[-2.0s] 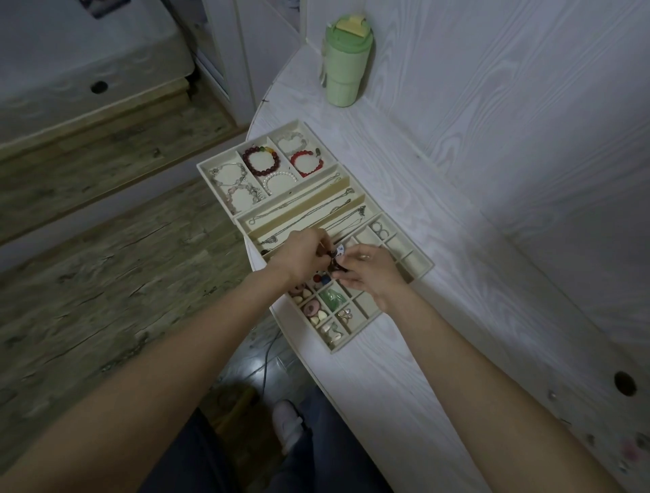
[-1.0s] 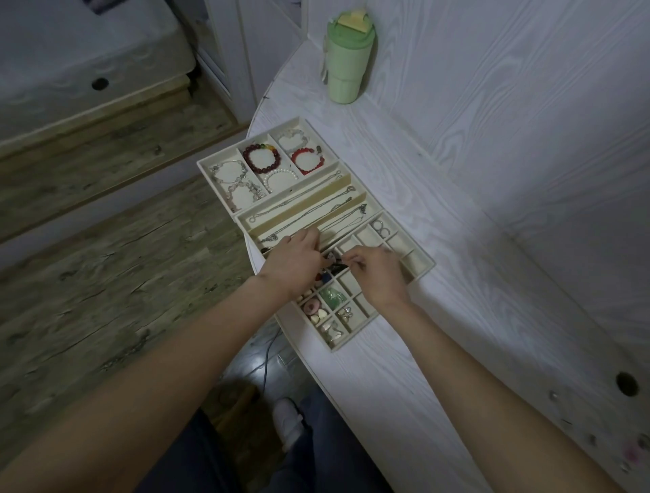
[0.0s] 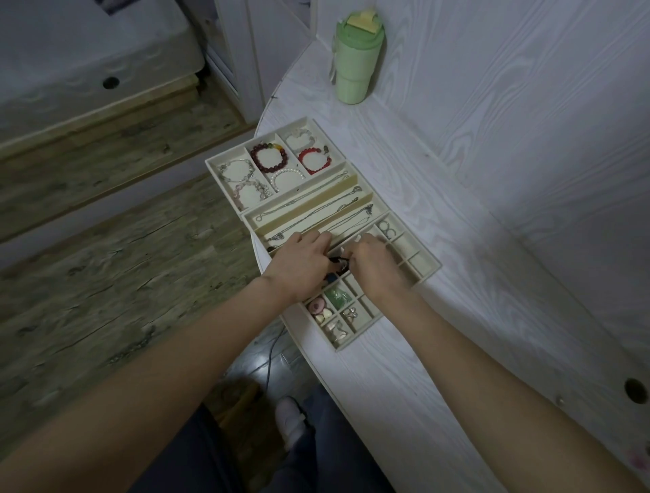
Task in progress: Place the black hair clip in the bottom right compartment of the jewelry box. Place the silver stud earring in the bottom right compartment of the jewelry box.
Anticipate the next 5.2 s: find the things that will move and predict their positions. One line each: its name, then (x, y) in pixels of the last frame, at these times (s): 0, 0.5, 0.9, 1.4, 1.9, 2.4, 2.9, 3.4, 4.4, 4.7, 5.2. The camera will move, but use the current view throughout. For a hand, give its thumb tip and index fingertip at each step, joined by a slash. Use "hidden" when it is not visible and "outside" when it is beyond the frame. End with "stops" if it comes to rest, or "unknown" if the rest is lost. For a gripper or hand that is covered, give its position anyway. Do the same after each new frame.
silver stud earring: (573, 429) (573, 429) (573, 429) (573, 429) (573, 429) (573, 429) (573, 429) (573, 429) (576, 430) (620, 428) (449, 338)
silver stud earring: (599, 446) (599, 446) (599, 446) (599, 446) (599, 446) (599, 446) (599, 446) (599, 446) (593, 455) (592, 449) (480, 358)
left hand: (331, 264)/(340, 255) (332, 266)/(339, 259) (329, 269)/(346, 257) (328, 270)/(342, 259) (319, 266)/(340, 251) (358, 279)/(365, 259) (504, 372)/(514, 349) (552, 421)/(581, 388) (586, 433)/(581, 426) (631, 440)/(626, 431) (442, 340)/(449, 341)
right hand: (357, 256)/(345, 255) (368, 259)/(358, 255) (362, 264)/(354, 259) (360, 267)/(353, 261) (360, 270)/(351, 256) (398, 292)/(391, 278) (575, 428)/(580, 391) (608, 468)/(604, 433) (583, 450)/(597, 457) (586, 444)/(606, 442) (477, 362)/(480, 354)

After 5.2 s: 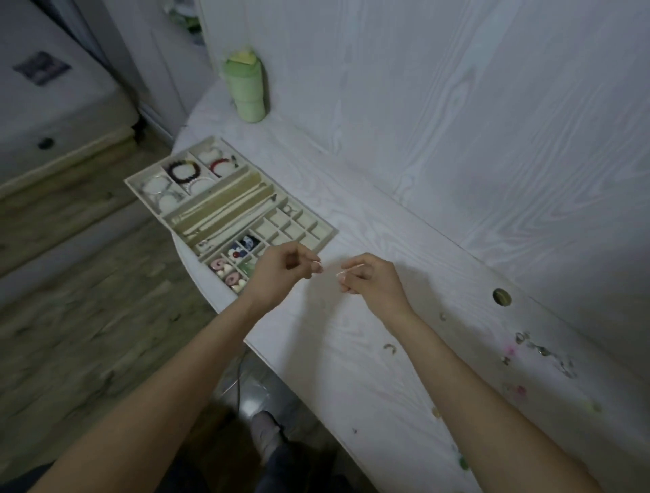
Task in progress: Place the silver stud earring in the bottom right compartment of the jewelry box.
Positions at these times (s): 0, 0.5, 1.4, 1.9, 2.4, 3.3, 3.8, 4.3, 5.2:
silver stud earring: (318, 265) (255, 246) hidden hidden hidden (260, 244) (261, 249) stops
silver stud earring: (341, 274) (277, 254) (295, 253) (293, 255) (294, 256) (277, 252) (271, 249) (268, 253) (268, 255)
left hand: (311, 267)/(315, 266) (250, 245)/(249, 244) (265, 243)/(264, 241) (262, 241)/(260, 239) (259, 241)/(261, 241) (245, 245)/(261, 234) (237, 244)/(260, 231) (238, 241)/(259, 231) (241, 243)/(253, 236)
right hand: (341, 278)/(341, 272) (275, 254)/(273, 251) (294, 250)/(291, 246) (291, 253)/(287, 249) (291, 255)/(288, 250) (276, 252)/(275, 249) (267, 249)/(264, 249) (271, 252)/(275, 251) (273, 251)/(276, 250)

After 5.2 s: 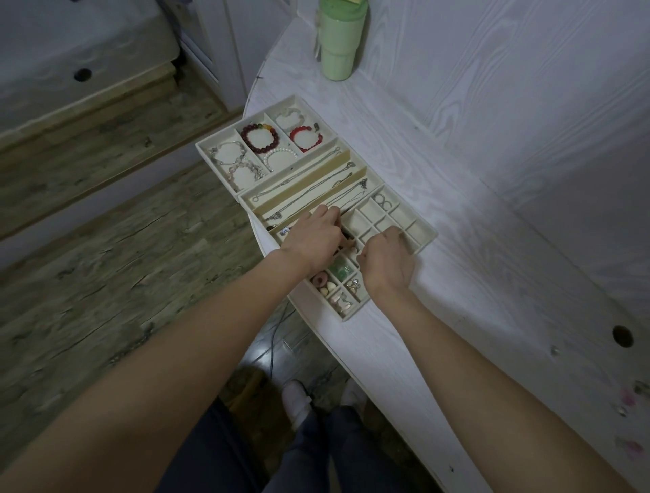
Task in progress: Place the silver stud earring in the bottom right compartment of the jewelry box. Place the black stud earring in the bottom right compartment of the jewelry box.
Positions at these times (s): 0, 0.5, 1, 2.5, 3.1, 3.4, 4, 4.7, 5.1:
small black stud earring: (555, 351) (555, 351) (555, 351) hidden (563, 354) (560, 355) (572, 374) (489, 345) (401, 282)
left hand: (339, 243)/(348, 233) (342, 242)/(355, 233) (338, 243)/(348, 235) (512, 322)/(499, 319) (560, 353)/(555, 349) (555, 351)/(552, 351) (573, 377)/(566, 371) (476, 337)/(480, 332) (341, 286)/(359, 267)
right hand: (370, 254)/(371, 252) (370, 253)/(372, 251) (373, 256)/(374, 251) (547, 353)/(533, 333) (573, 364)/(560, 357) (559, 363)/(555, 360) (570, 378)/(572, 375) (496, 347)/(490, 350) (401, 281)/(398, 284)

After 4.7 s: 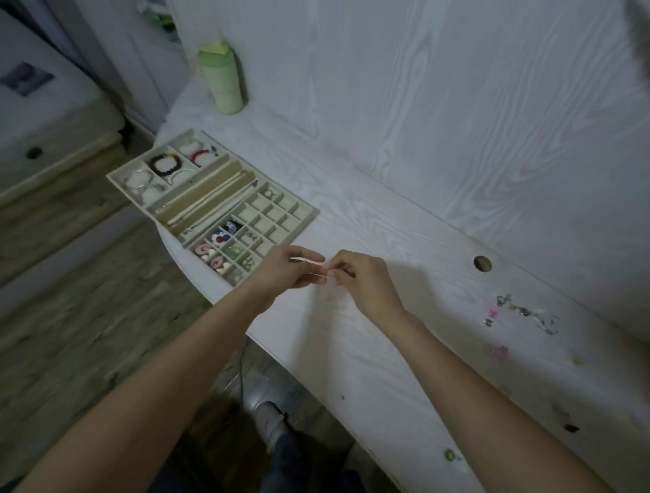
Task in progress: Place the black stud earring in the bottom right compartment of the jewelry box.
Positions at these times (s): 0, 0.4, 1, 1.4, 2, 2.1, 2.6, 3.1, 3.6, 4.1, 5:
small black stud earring: (328, 271) (265, 242) (248, 245) (258, 250) stops
left hand: (315, 266)/(321, 264) (222, 257)/(240, 243) (221, 251)/(244, 244) (222, 253)/(245, 243) (222, 253)/(240, 244) (223, 253)/(243, 244) (222, 255)/(244, 244) (223, 253)/(242, 245) (222, 253)/(244, 239) (308, 265)/(327, 262) (422, 373)/(412, 353)
right hand: (333, 271)/(328, 274) (266, 241)/(265, 245) (255, 248)/(252, 235) (267, 237)/(265, 238) (270, 248)/(263, 246) (267, 247)/(262, 245) (263, 246)/(261, 246) (259, 245)/(259, 250) (270, 240)/(267, 239) (362, 285)/(351, 281) (436, 358)/(427, 354)

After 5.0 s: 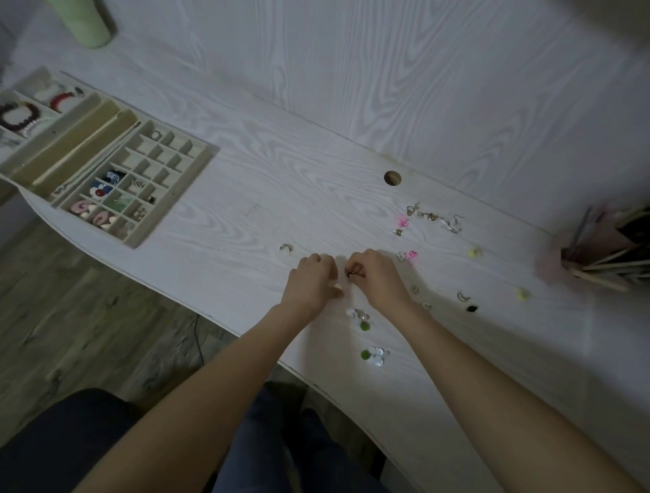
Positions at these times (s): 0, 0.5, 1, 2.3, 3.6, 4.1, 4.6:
round black stud earring with letter: (348, 272) (338, 261) (211, 207) (167, 178) (164, 176) hidden hidden
round black stud earring with metallic back: (338, 288) (313, 263) (153, 208) (88, 173) (85, 171) (78, 166) (110, 162)
left hand: (341, 290)/(331, 274) (317, 267)/(313, 262) (150, 205)/(156, 198) (84, 175)/(95, 171) (83, 174)/(87, 170) (80, 170)/(75, 165) (108, 173)/(110, 160)
right hand: (354, 274)/(346, 272) (337, 266)/(338, 260) (215, 212)/(207, 206) (172, 168)/(168, 176) (169, 167)/(168, 170) (114, 162)/(107, 168) (116, 165)/(116, 156)

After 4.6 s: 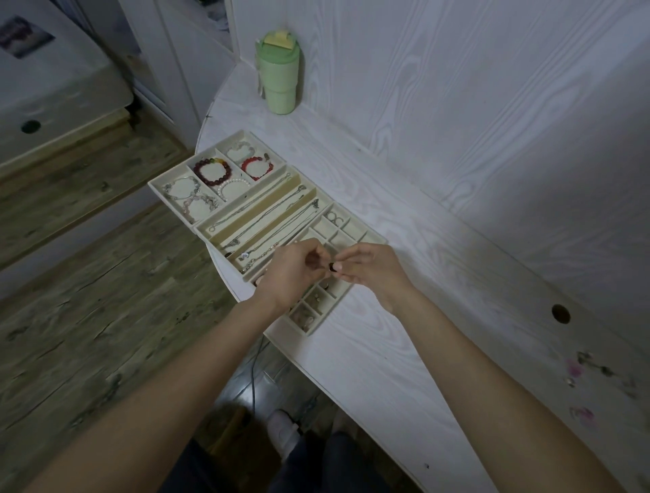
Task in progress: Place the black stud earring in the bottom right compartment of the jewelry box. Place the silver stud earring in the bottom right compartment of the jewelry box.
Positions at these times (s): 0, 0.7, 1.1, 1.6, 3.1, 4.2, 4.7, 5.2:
round black stud earring with metallic back: (332, 266) (348, 274) (348, 277) (348, 278) (344, 278) hidden hidden hidden
left hand: (323, 273)/(328, 262) (301, 276)/(332, 252) (300, 276)/(333, 252) (301, 275)/(332, 254) (309, 274)/(335, 252) (582, 350)/(586, 345) (587, 355)/(581, 347) (603, 349)/(597, 350)
right hand: (334, 268)/(337, 260) (355, 266)/(348, 272) (356, 268)/(351, 272) (354, 268)/(351, 270) (365, 266)/(365, 276) outside/(642, 383) (620, 375)/(610, 371) (625, 377)/(617, 375)

